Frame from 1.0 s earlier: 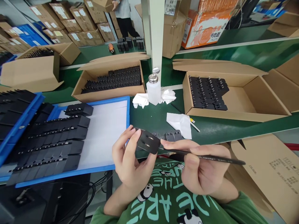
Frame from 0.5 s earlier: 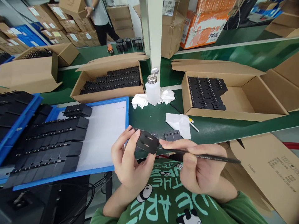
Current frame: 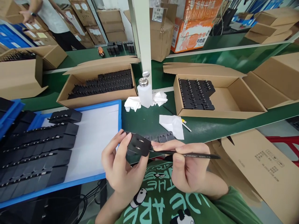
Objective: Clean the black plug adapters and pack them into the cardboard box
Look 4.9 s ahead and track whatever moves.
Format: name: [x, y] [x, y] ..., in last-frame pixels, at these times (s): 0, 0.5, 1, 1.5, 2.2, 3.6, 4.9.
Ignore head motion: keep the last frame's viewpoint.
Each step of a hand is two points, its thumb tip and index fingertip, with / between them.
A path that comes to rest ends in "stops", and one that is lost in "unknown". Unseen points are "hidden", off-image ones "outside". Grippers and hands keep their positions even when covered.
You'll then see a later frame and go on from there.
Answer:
black tweezers: [188, 154] [189, 155] [188, 154] [189, 151] [186, 151] [194, 172] [188, 163]
left hand: [135, 148]/[124, 136] [135, 148]/[125, 135] [135, 147]/[125, 135] [135, 147]/[125, 135] [135, 148]/[124, 136] [141, 151]/[127, 136] [138, 149]/[125, 135]
right hand: [170, 157]/[172, 151] [173, 156]/[174, 152] [170, 157]/[172, 152] [171, 154]/[173, 149] [169, 154]/[172, 148] [167, 168]/[151, 157] [163, 161]/[147, 154]

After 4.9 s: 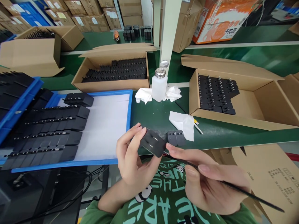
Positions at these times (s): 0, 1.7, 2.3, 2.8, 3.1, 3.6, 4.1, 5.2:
black plug adapter: [153, 142] [151, 142] [150, 141] [153, 145] [152, 144] [153, 144] [157, 143] [161, 146]
black tweezers: [217, 179] [214, 177] [210, 174] [188, 186] [186, 187] [188, 184] [191, 144] [183, 141]
left hand: [148, 146]/[140, 130] [147, 145]/[137, 129] [147, 145]/[136, 129] [147, 146]/[136, 131] [147, 146]/[135, 133] [147, 145]/[137, 131] [152, 146]/[144, 129] [157, 150]/[152, 132]
right hand: [179, 165]/[165, 157] [178, 165]/[182, 162] [176, 164]/[185, 162] [164, 158]/[160, 158] [163, 160]/[158, 158] [164, 157]/[158, 156] [162, 152]/[165, 147] [164, 162]/[171, 150]

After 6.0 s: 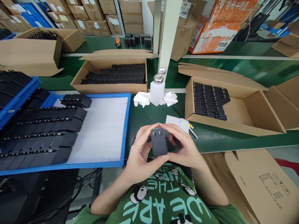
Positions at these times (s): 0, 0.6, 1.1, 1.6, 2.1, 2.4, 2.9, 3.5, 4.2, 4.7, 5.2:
black plug adapter: [159, 141] [164, 148] [163, 150] [163, 149] [167, 152] [166, 152] [162, 152] [161, 153] [162, 147] [169, 146] [166, 152]
black tweezers: [174, 141] [184, 152] [187, 157] [185, 161] [188, 159] [187, 162] [184, 165] [184, 166] [182, 157] [187, 152] [186, 156]
left hand: [163, 156]/[155, 127] [158, 164]/[159, 131] [158, 167]/[162, 133] [158, 167]/[158, 130] [151, 169]/[158, 133] [154, 168]/[158, 133] [153, 172]/[158, 133] [151, 172]/[157, 133] [160, 162]/[154, 127] [140, 141]/[158, 132] [150, 164]/[156, 135]
right hand: [155, 154]/[154, 128] [159, 157]/[157, 134] [159, 158]/[159, 136] [160, 156]/[156, 136] [158, 159]/[159, 136] [158, 158]/[159, 136] [156, 159]/[158, 138] [156, 159]/[157, 138] [157, 154]/[157, 134] [159, 153]/[162, 132] [157, 157]/[160, 136]

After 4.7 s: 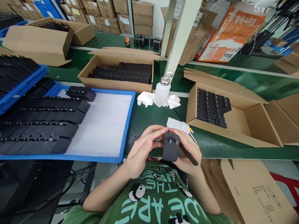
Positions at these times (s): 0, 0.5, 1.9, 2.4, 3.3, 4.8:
black plug adapter: [171, 147] [168, 152] [153, 142] [159, 142] [159, 142] hidden
black tweezers: [188, 154] [187, 159] [164, 120] stops
white wiping cloth: [178, 125] [178, 125] [178, 125] [178, 125] [195, 125] [166, 86]
left hand: [144, 139]/[163, 132] [153, 162]/[161, 135] [125, 152]/[125, 136] [134, 152]/[136, 134] [133, 150]/[136, 134] [138, 144]/[140, 133]
right hand: [160, 153]/[166, 132] [158, 156]/[164, 136] [143, 152]/[141, 132] [176, 128]/[175, 120] [186, 115]/[192, 122] [161, 89]/[154, 85]

